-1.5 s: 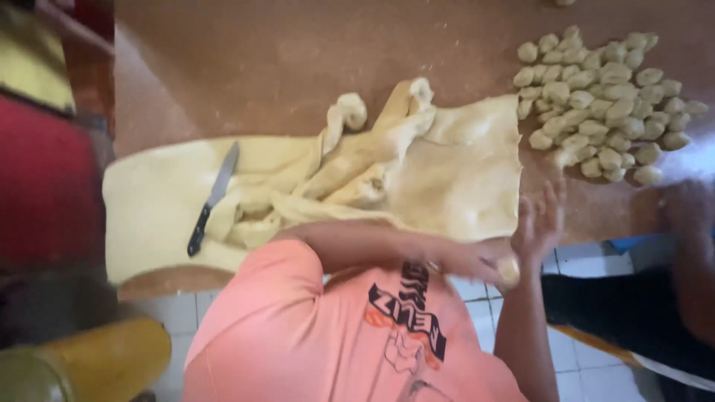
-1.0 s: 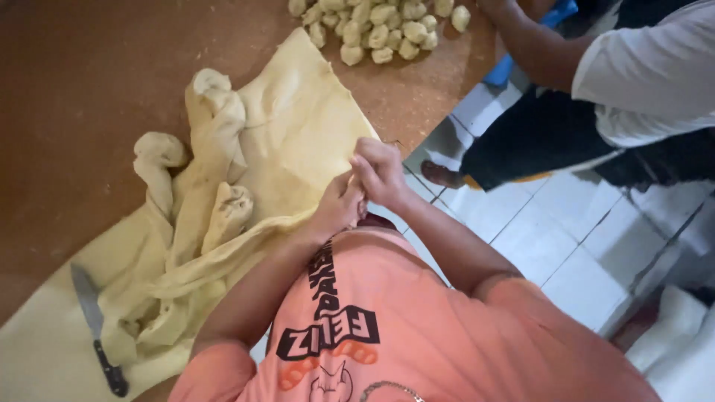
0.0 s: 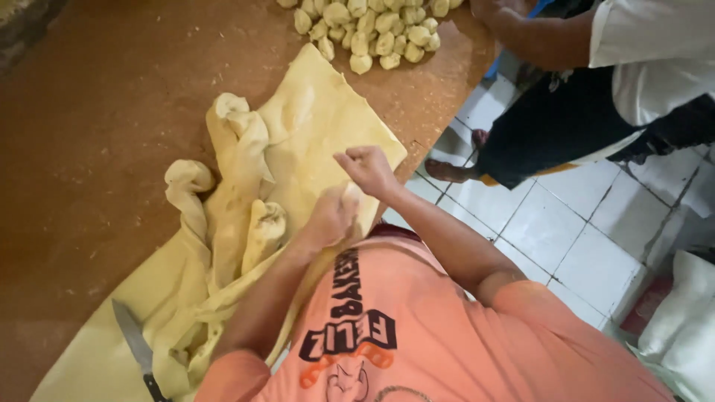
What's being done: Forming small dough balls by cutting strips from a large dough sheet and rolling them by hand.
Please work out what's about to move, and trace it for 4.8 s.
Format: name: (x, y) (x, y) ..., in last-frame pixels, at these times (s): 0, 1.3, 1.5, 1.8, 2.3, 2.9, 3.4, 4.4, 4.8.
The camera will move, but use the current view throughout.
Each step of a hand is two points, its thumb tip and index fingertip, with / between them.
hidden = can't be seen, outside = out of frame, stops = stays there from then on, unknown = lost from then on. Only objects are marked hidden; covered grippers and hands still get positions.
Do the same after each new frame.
long thin dough strip: (271, 262) (263, 270) (268, 264) (279, 248) (333, 215) (344, 196) (386, 151) (393, 185) (361, 240)
left hand: (369, 199)/(368, 209) (342, 230)/(338, 198) (330, 196)/(346, 216) (374, 245)/(379, 232) (344, 189)/(350, 207) (350, 210)/(353, 178) (394, 136)/(400, 157) (393, 157)/(398, 175) (428, 188)/(422, 197)
right hand: (341, 157)/(355, 168) (322, 226)/(338, 223) (318, 203)/(327, 206) (327, 150)/(337, 143) (333, 183)/(343, 188) (361, 167)/(361, 154) (399, 133)/(387, 139) (399, 145)/(405, 155) (384, 116)/(399, 122)

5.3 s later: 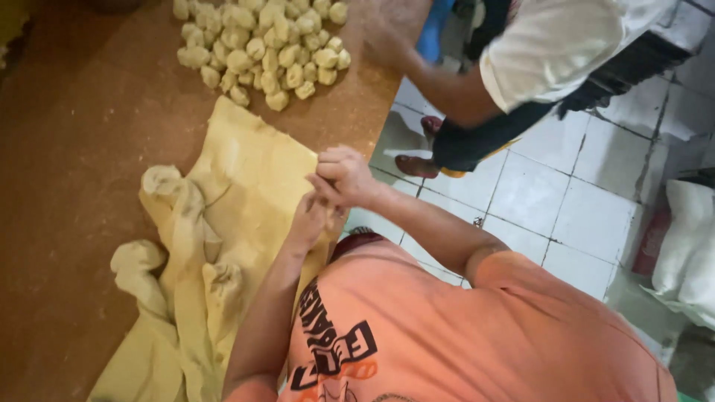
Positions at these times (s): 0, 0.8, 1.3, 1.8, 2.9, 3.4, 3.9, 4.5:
long thin dough strip: (328, 223) (321, 207) (329, 223) (331, 223) (293, 191) (281, 171) (279, 149) (270, 192)
left hand: (330, 199)/(324, 189) (318, 214)/(297, 162) (336, 251)/(299, 222) (347, 265)/(322, 228) (317, 214)/(299, 189) (272, 187)/(254, 164) (247, 147)/(213, 124) (318, 180)/(312, 162)
right hand: (306, 182)/(323, 185) (322, 160)/(311, 138) (336, 198)/(315, 198) (337, 196)/(313, 197) (310, 195)/(292, 178) (299, 162)/(293, 132) (285, 104)/(297, 66) (328, 185)/(322, 173)

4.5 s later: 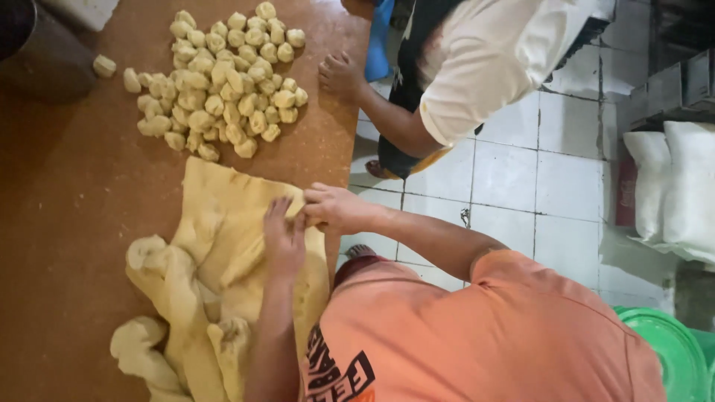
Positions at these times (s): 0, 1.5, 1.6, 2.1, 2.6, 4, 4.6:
long thin dough strip: (259, 243) (301, 277) (313, 283) (315, 292) (356, 253) (331, 257) (309, 309)
left hand: (303, 220)/(293, 204) (313, 261)/(317, 268) (323, 277)/(320, 275) (315, 227)/(328, 241) (360, 232)/(363, 244) (343, 228)/(336, 204) (355, 223)/(351, 228)
right hand: (314, 222)/(305, 213) (279, 192)/(292, 191) (293, 174)/(302, 166) (293, 240)/(303, 235) (303, 187)/(313, 185) (331, 239)/(327, 236) (314, 177)/(319, 179)

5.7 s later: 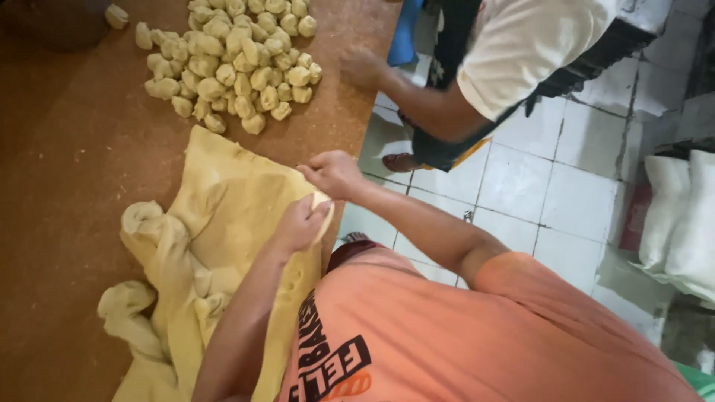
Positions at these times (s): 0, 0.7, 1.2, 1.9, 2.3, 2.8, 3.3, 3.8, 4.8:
long thin dough strip: (311, 229) (315, 252) (307, 265) (335, 235) (329, 250) (350, 250) (356, 233) (331, 223) (355, 224)
left hand: (330, 207)/(316, 216) (319, 213)/(327, 206) (343, 187)/(351, 194) (334, 198)/(349, 207) (344, 224)/(347, 233) (359, 224)/(352, 198) (350, 197)/(361, 215) (345, 231)/(338, 205) (364, 236)/(363, 209)
right hand: (299, 171)/(312, 179) (301, 234)/(303, 237) (321, 159)/(325, 172) (323, 197)/(338, 200) (320, 183)/(332, 197) (350, 223)/(344, 226) (344, 179)/(354, 196) (337, 182)/(330, 162) (343, 175)/(340, 160)

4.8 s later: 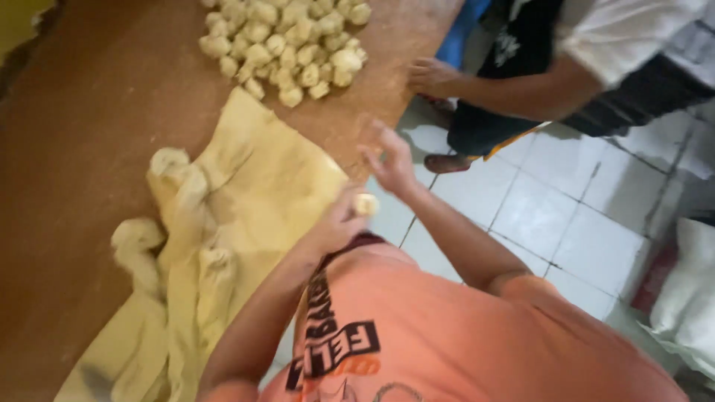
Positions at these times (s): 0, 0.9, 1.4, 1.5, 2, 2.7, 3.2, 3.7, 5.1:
long thin dough strip: (363, 207) (399, 281) hidden hidden hidden hidden hidden hidden hidden
short thick dough strip: (216, 285) (216, 285) (216, 285) (215, 285) (235, 323) (281, 225) (327, 181) (317, 223) (305, 191)
left hand: (369, 220)/(373, 194) (398, 302)/(402, 277) (221, 319)/(212, 308) (206, 321)/(196, 316) (242, 325)/(230, 310) (210, 265)/(199, 262) (309, 213)/(288, 200) (265, 282)/(250, 283) (313, 204)/(293, 194)
right hand: (361, 156)/(361, 141) (326, 158)/(336, 143) (229, 243)/(219, 231) (212, 276)/(203, 259) (210, 358)/(208, 317) (359, 204)/(354, 171) (349, 142)/(336, 110) (356, 175)/(340, 142) (346, 157)/(339, 128)

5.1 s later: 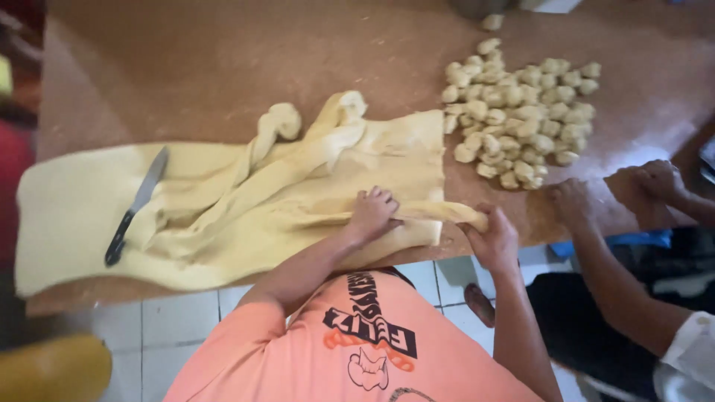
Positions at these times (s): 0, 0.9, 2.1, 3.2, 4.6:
short thick dough strip: (402, 210) (423, 201) (376, 220) (354, 229) (367, 224)
left hand: (401, 224)/(397, 204) (415, 210)/(422, 199) (420, 250)/(414, 269) (396, 231)/(401, 246) (392, 218)/(385, 224)
right hand: (457, 224)/(477, 203) (457, 208)/(470, 185) (414, 242)/(416, 246) (403, 217)/(406, 225) (411, 180)/(411, 195)

